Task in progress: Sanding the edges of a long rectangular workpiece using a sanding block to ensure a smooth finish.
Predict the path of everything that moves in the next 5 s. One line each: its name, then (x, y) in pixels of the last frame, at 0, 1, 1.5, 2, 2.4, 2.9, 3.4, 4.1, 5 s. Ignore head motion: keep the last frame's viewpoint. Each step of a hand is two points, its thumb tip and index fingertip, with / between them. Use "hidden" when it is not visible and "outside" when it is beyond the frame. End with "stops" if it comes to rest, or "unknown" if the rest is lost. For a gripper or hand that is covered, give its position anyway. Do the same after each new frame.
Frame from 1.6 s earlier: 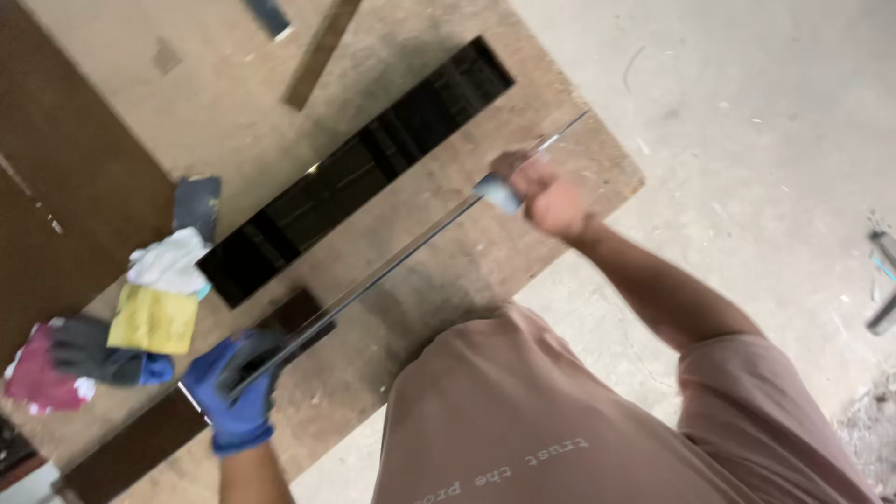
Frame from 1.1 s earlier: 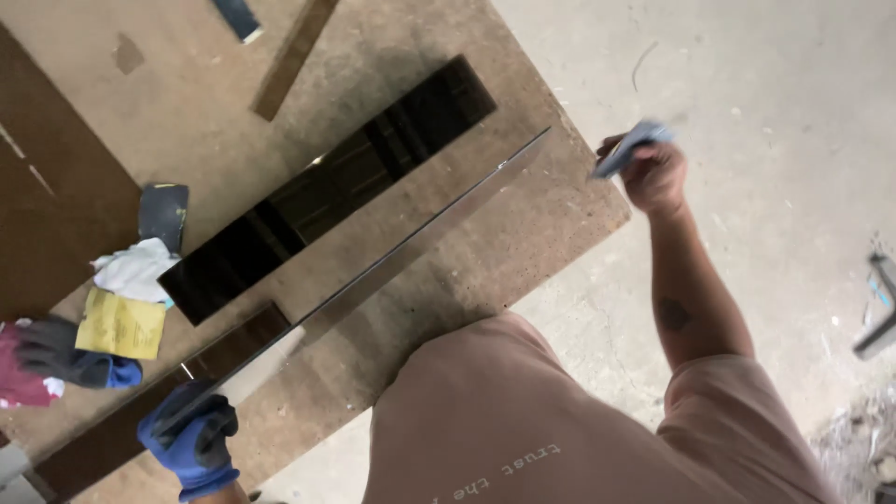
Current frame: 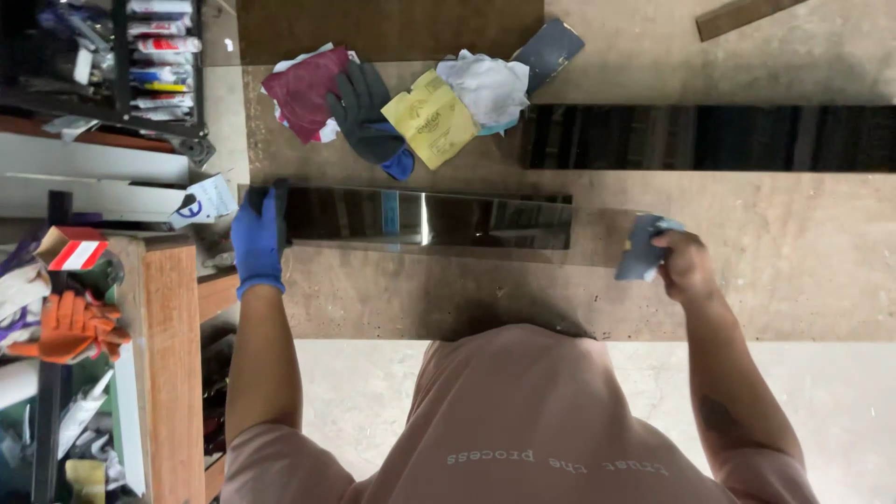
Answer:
gray sandpaper pad: (645, 246) (568, 231) (568, 240) (572, 239) (583, 242) (686, 271) (758, 275) outside outside
long tinted glass strip: (427, 224) (393, 216) (409, 214) (397, 218) (410, 216) stops
long tinted glass strip: (721, 137) (721, 137) (721, 137) (721, 137) (721, 137) (737, 143) (714, 146) (692, 149) (699, 148)
left hand: (273, 184)/(274, 192) (255, 182)/(222, 187) (318, 193)/(300, 173) (245, 179)/(247, 199) (251, 155)/(226, 155) (589, 129)/(581, 96) (573, 109)/(567, 90) (552, 101)/(543, 76) (537, 92)/(535, 94)
right hand: (655, 233)/(658, 241) (576, 223)/(580, 221) (580, 238)/(577, 239) (583, 235)/(578, 234) (598, 237)/(593, 236) (699, 267)/(692, 266) (769, 273)/(760, 256) outside outside

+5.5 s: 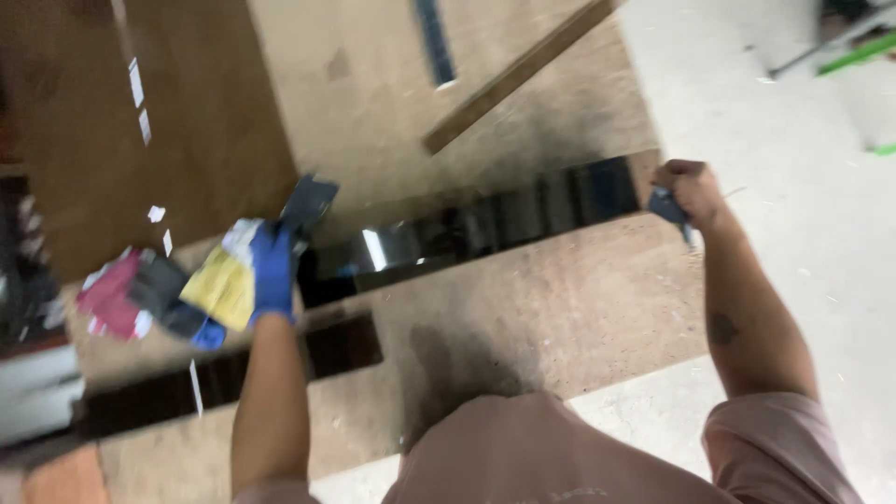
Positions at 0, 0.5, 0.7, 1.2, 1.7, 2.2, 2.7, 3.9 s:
gray sandpaper pad: (669, 210) (732, 288) (728, 301) (708, 291) (678, 426) (556, 457) (568, 459) (434, 331)
long tinted glass strip: (469, 224) (522, 281) (534, 298) (523, 310) (520, 328) (533, 325) (524, 309) (497, 330)
left hand: (288, 230)/(290, 234) (341, 270)/(366, 270) (373, 309)/(392, 302) (385, 367)/(397, 337) (377, 372)/(391, 347) (387, 346)/(396, 334) (385, 340)/(391, 340) (362, 367)/(359, 374)
right hand: (650, 174)/(654, 180) (705, 246)/(713, 262) (705, 265)/(705, 271) (678, 258)/(675, 258) (697, 373)/(652, 378) (597, 453)/(570, 454) (570, 459)/(577, 481) (395, 355)/(390, 332)

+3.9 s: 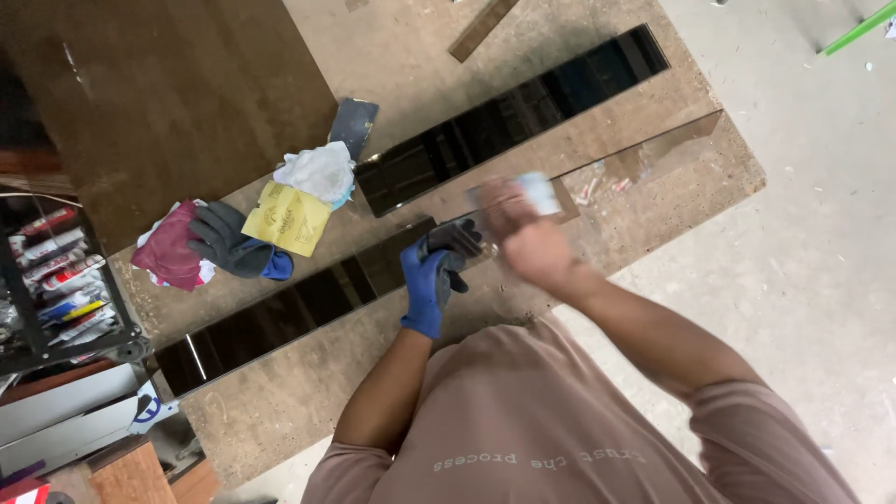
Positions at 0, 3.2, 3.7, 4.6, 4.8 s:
gray sandpaper pad: (521, 196) (776, 88) (777, 123) (646, 182) (658, 174)
long tinted glass strip: (581, 182) hidden hidden (562, 221) (592, 196)
right hand: (486, 231)/(478, 208) (791, 102)/(766, 79) (788, 130)/(764, 115) (624, 203)/(609, 178) (627, 204)/(604, 171)

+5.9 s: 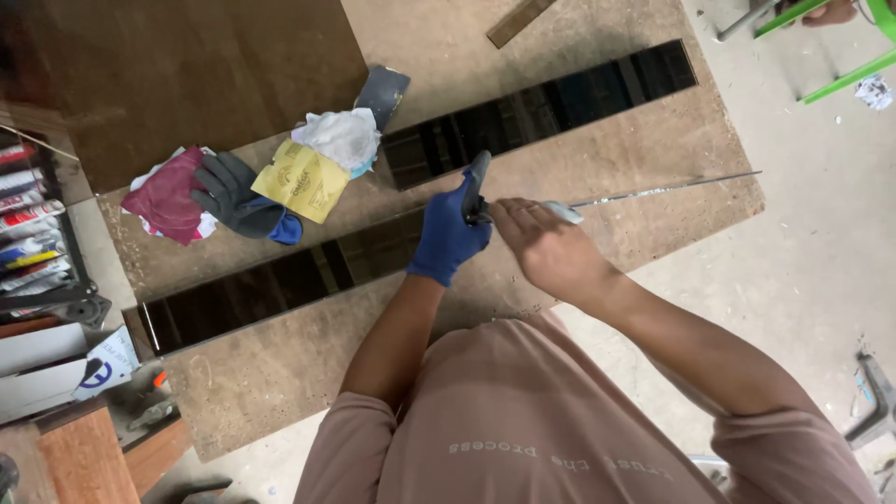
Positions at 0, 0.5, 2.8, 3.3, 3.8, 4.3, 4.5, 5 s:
gray sandpaper pad: (553, 213) (553, 150) (803, 181) (615, 318) (551, 311) (573, 309) (597, 329) (651, 415)
long tinted glass strip: (616, 197) (617, 169) (568, 217) (569, 217) (578, 219) (608, 216) (625, 216) (628, 204)
left hand: (486, 212)/(493, 161) (493, 199)/(499, 195) (419, 242)/(423, 260) (456, 281)/(461, 280) (450, 274)/(459, 280) (503, 291)/(521, 274) (515, 277)/(529, 270) (522, 278)/(523, 270)
right hand: (503, 233)/(485, 214) (531, 188)/(501, 170) (810, 209)/(803, 176) (599, 274)/(590, 291) (533, 259)/(504, 253) (553, 259)/(527, 250) (583, 271)/(550, 287) (659, 384)/(639, 389)

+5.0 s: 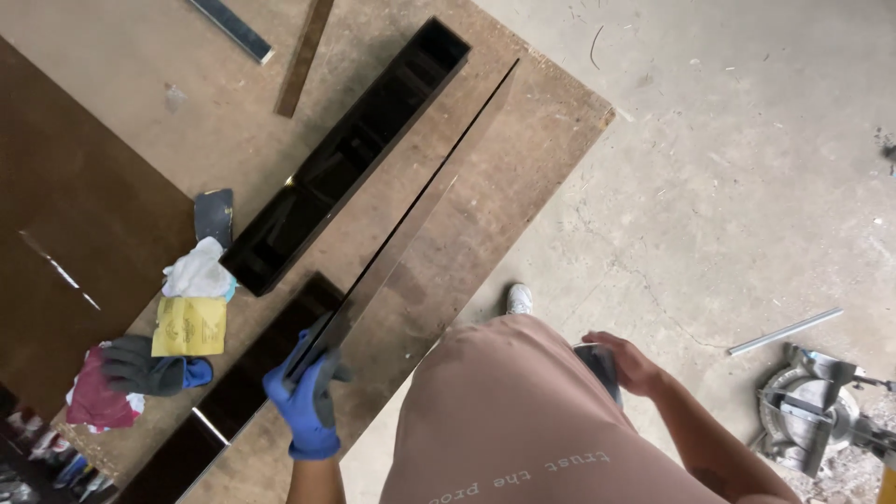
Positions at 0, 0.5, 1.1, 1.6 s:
gray sandpaper pad: (598, 367) (620, 186) (382, 255) (352, 268)
long tinted glass strip: (409, 224) (422, 226) (402, 222) (387, 221)
left hand: (332, 350)/(331, 342) (357, 360)/(356, 357) (352, 343)/(352, 336) (342, 333)/(344, 340)
right hand: (591, 335)/(581, 345) (627, 173)/(619, 170) (400, 301)/(391, 295) (364, 287)/(320, 277)

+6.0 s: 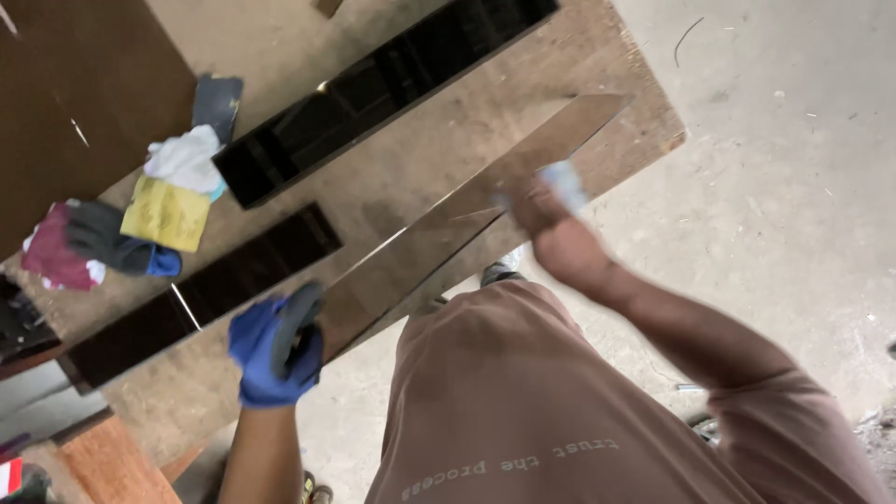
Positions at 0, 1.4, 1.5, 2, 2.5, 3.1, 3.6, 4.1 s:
gray sandpaper pad: (552, 189) (466, 212) (440, 228) (631, 104) (653, 96) (356, 234) (542, 173) (616, 125)
long tinted glass strip: (451, 231) (420, 228) (429, 218) (441, 203) (423, 201) (434, 187) (414, 183) (402, 181)
left hand: (308, 323)/(309, 299) (310, 281)/(298, 249) (309, 283)/(302, 252) (294, 267)/(287, 260) (262, 283)/(264, 286) (308, 283)/(305, 279) (293, 264)/(293, 258) (254, 260)/(254, 268)
right hand: (534, 224)/(508, 193) (449, 235)/(439, 217) (452, 242)/(449, 234) (597, 140)/(594, 130) (662, 94)/(636, 81) (340, 273)/(304, 241) (535, 163)/(538, 128) (594, 89)/(590, 100)

